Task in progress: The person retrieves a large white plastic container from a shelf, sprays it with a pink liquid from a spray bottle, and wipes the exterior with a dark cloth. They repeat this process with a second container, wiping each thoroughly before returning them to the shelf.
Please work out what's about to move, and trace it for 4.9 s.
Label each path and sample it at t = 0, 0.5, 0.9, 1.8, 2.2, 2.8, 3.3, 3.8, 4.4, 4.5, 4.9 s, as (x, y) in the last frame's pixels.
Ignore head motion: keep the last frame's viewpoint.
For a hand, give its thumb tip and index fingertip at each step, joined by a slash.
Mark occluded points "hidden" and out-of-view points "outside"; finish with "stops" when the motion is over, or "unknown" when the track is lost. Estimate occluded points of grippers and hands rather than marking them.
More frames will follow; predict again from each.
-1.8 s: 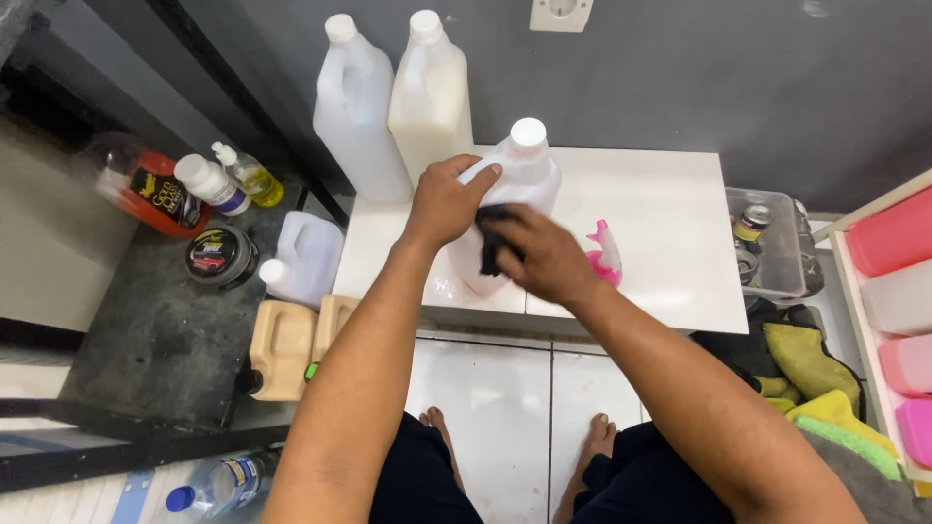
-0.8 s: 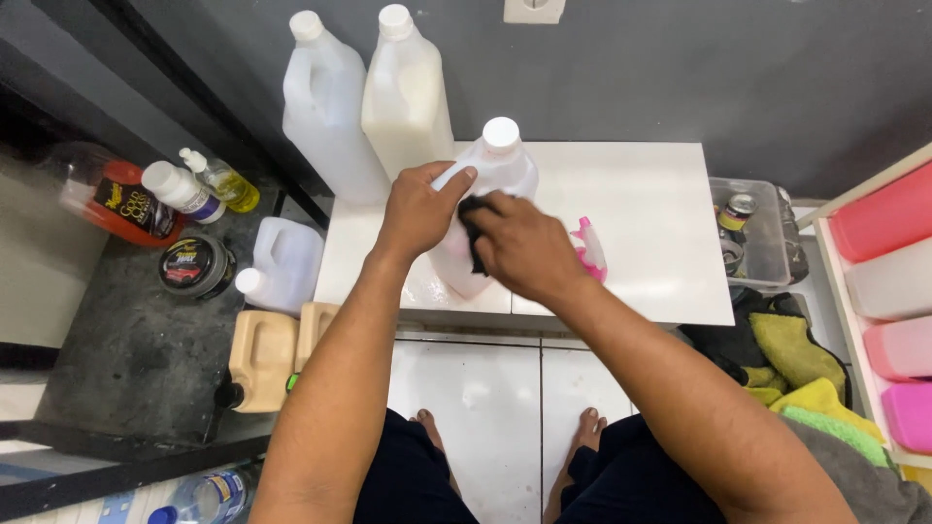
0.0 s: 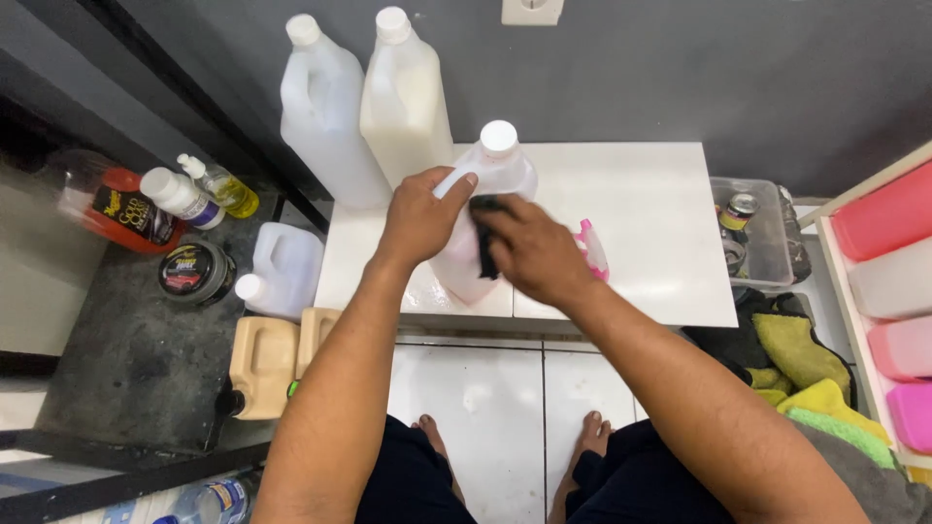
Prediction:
dark wiping cloth: (489, 230) (505, 206) (512, 201) (516, 246) (519, 228) (511, 266) (496, 250) (496, 236) (501, 187) (519, 193) (499, 154)
right hand: (496, 241)/(483, 217) (500, 235)/(487, 213) (505, 235)/(491, 219) (513, 249)/(522, 231) (516, 230)/(529, 205) (512, 258)/(516, 254) (497, 255)/(508, 230) (498, 239)/(507, 218) (483, 219)/(486, 184) (500, 219)/(508, 186) (499, 171)/(483, 160)

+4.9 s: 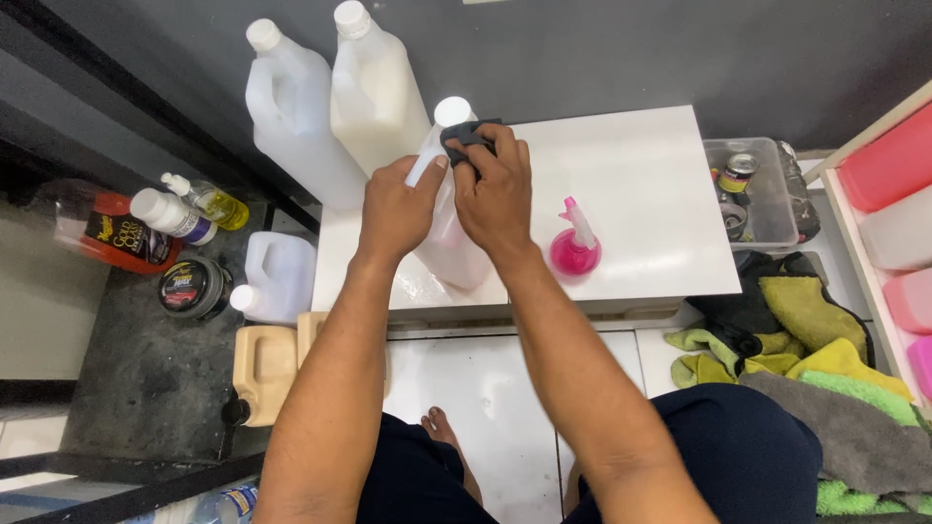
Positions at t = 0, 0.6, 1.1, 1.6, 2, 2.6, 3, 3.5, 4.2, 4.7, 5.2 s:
dark wiping cloth: (467, 140) (474, 135) (489, 151) (495, 162) (499, 182) (497, 149) (502, 151) (515, 160) (501, 158) (511, 161) (473, 188)
right hand: (469, 158)/(452, 148) (481, 164)/(460, 150) (474, 157)/(483, 147) (468, 150)/(496, 119) (493, 141)/(486, 122) (489, 153)/(495, 137) (503, 156)/(494, 147) (516, 157)/(502, 145) (517, 161)/(502, 136) (499, 168)/(516, 156) (453, 231)/(438, 211)

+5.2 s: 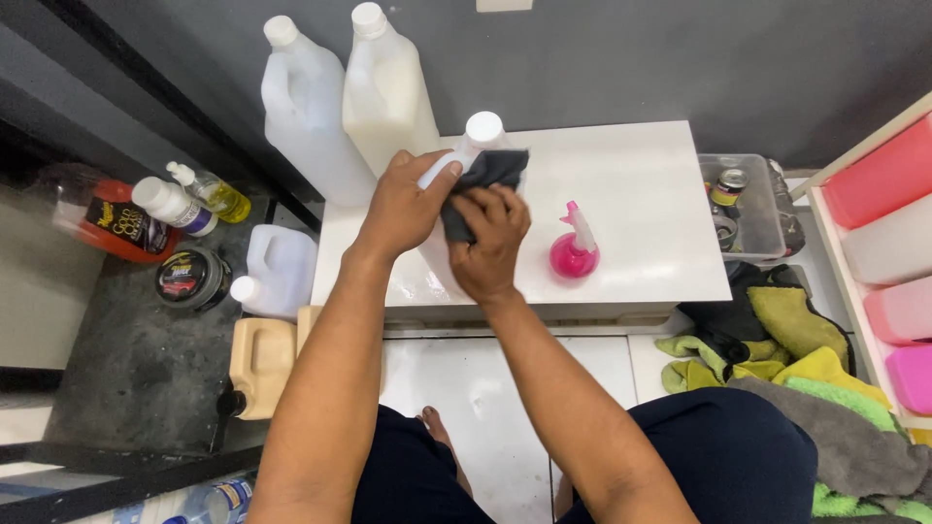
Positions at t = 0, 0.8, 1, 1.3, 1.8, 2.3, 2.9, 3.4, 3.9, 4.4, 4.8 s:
translucent white plastic jug: (462, 207) (469, 198) (474, 204) (474, 206) (472, 215) (466, 228) (457, 224) stops
dark wiping cloth: (484, 183) (498, 202) (507, 253) (536, 170) (532, 190) (527, 190) (502, 205) (491, 173) (492, 169) (508, 190) (490, 153)
left hand: (456, 161)/(456, 152) (458, 155)/(450, 148) (460, 158)/(451, 147) (452, 163)/(452, 148) (448, 162)/(454, 158) (446, 153)/(381, 137) (451, 163)/(401, 127) (443, 168)/(432, 131) (441, 179)/(439, 139) (446, 180)/(455, 142) (449, 181)/(456, 145)
right hand: (462, 224)/(449, 204) (505, 212)/(506, 205) (512, 241)/(508, 245) (534, 187)/(531, 177) (533, 199)/(524, 197) (531, 186)/(518, 180) (498, 213)/(494, 205) (485, 211)/(485, 179) (490, 206)/(482, 161) (510, 189)/(499, 181) (494, 180)/(485, 144)

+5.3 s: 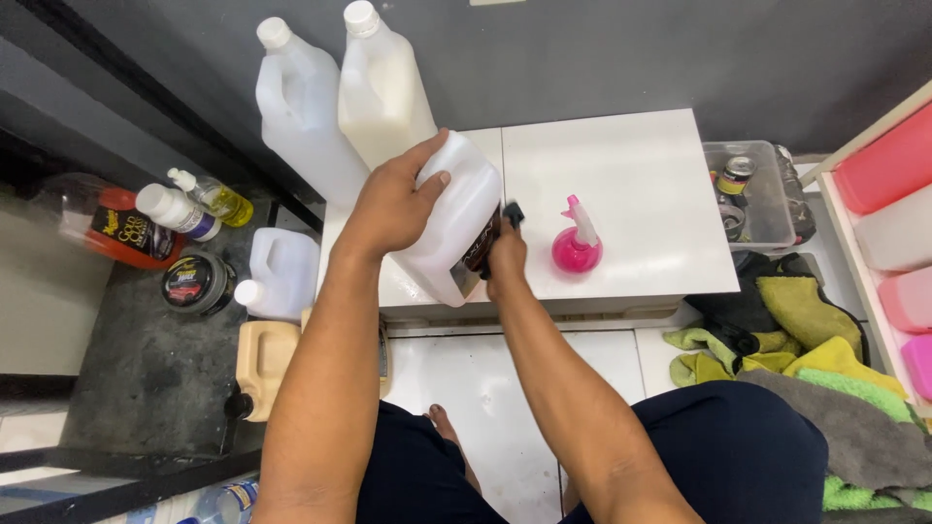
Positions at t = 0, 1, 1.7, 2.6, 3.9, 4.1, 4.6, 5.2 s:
dark wiping cloth: (508, 223) (500, 175) (469, 176) (452, 204) (453, 127) (471, 144) (461, 144) (478, 163)
left hand: (438, 175)/(439, 137) (435, 159)/(429, 125) (433, 152)/(430, 121) (431, 145)/(433, 122) (406, 117)/(440, 158) (421, 121)/(435, 134) (438, 132)/(437, 121) (446, 137)/(448, 126)
right hand: (500, 213)/(500, 212) (481, 178)/(495, 172) (457, 217)/(459, 200) (437, 234)/(449, 199) (469, 110)/(459, 104) (467, 147)/(474, 130) (445, 159)/(443, 164) (468, 169)/(469, 160)

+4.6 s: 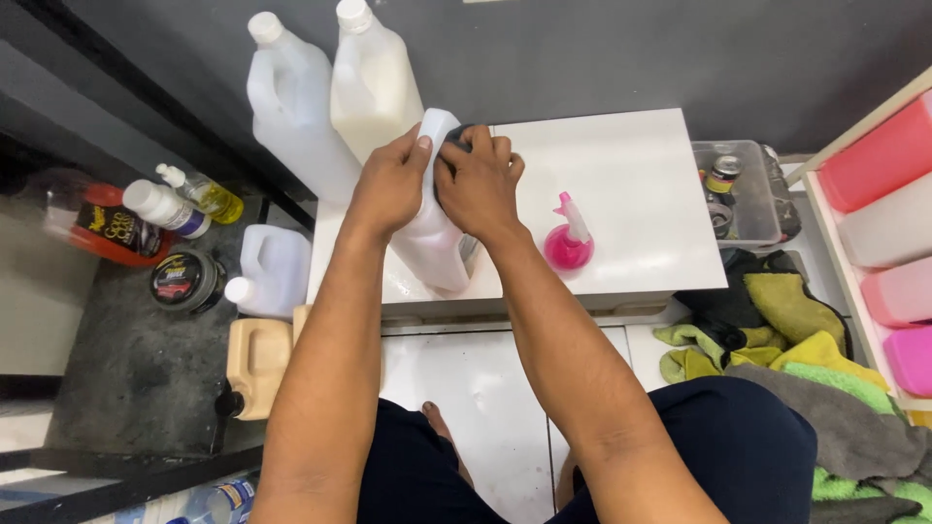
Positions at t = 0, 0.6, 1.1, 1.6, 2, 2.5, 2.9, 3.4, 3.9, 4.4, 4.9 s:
translucent white plastic jug: (433, 213) (434, 216) (427, 226) (428, 230) (431, 221) (439, 212) (460, 200) (452, 198) (444, 202) (433, 202) (379, 195)
dark wiping cloth: (457, 144) (474, 163) (467, 169) (469, 201) (485, 166) (496, 180) (508, 221) (502, 215) (496, 219) (487, 222) (454, 229)
left hand: (434, 131)/(433, 121) (442, 137)/(444, 126) (434, 137)/(437, 128) (434, 141)/(436, 131) (437, 142)/(429, 129) (442, 165)/(433, 128) (447, 182)/(456, 151) (420, 176)/(453, 164) (408, 180)/(431, 146) (445, 189)/(426, 151) (402, 200)/(394, 164)
right hand: (441, 159)/(438, 163) (463, 169)/(465, 160) (454, 183)/(456, 170) (457, 209)/(457, 189) (487, 160)/(491, 142) (498, 151)/(492, 147) (518, 191)/(508, 186) (516, 191)/(509, 179) (500, 192)/(489, 185) (488, 217)/(481, 207) (429, 268)/(425, 244)

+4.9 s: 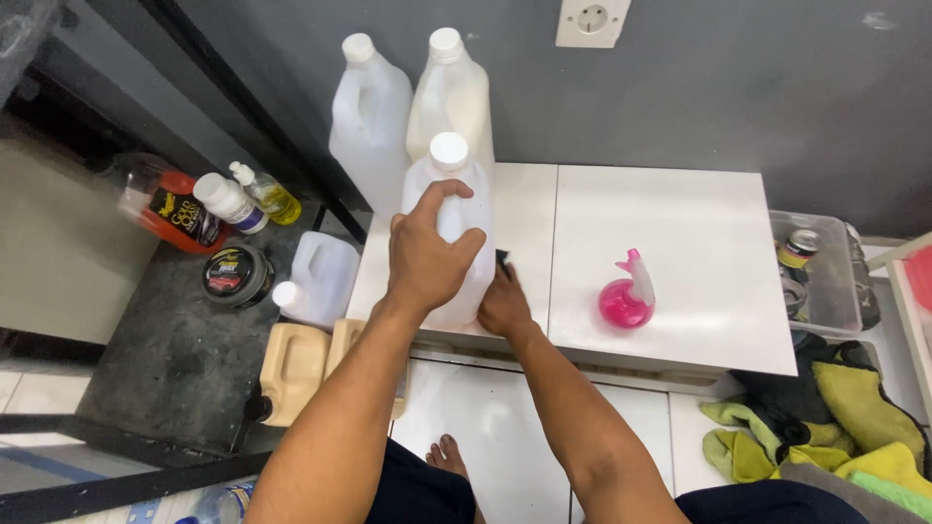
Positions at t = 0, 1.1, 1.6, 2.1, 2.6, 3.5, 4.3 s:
translucent white plastic jug: (449, 233) (495, 255) (498, 246) (493, 248) (490, 251) (840, 298) outside
dark wiping cloth: (502, 263) (523, 214) (541, 188) (541, 288) (583, 358) stops
left hand: (472, 241)/(469, 202) (498, 209)/(479, 187) (499, 212)/(480, 188) (510, 227)/(466, 208) (508, 230)/(482, 231) outside/(870, 206) unknown
right hand: (472, 300)/(471, 275) (525, 228)/(513, 208) (542, 210)/(531, 191) (532, 303)/(532, 288) (513, 263)/(503, 247) (786, 292)/(859, 224) outside

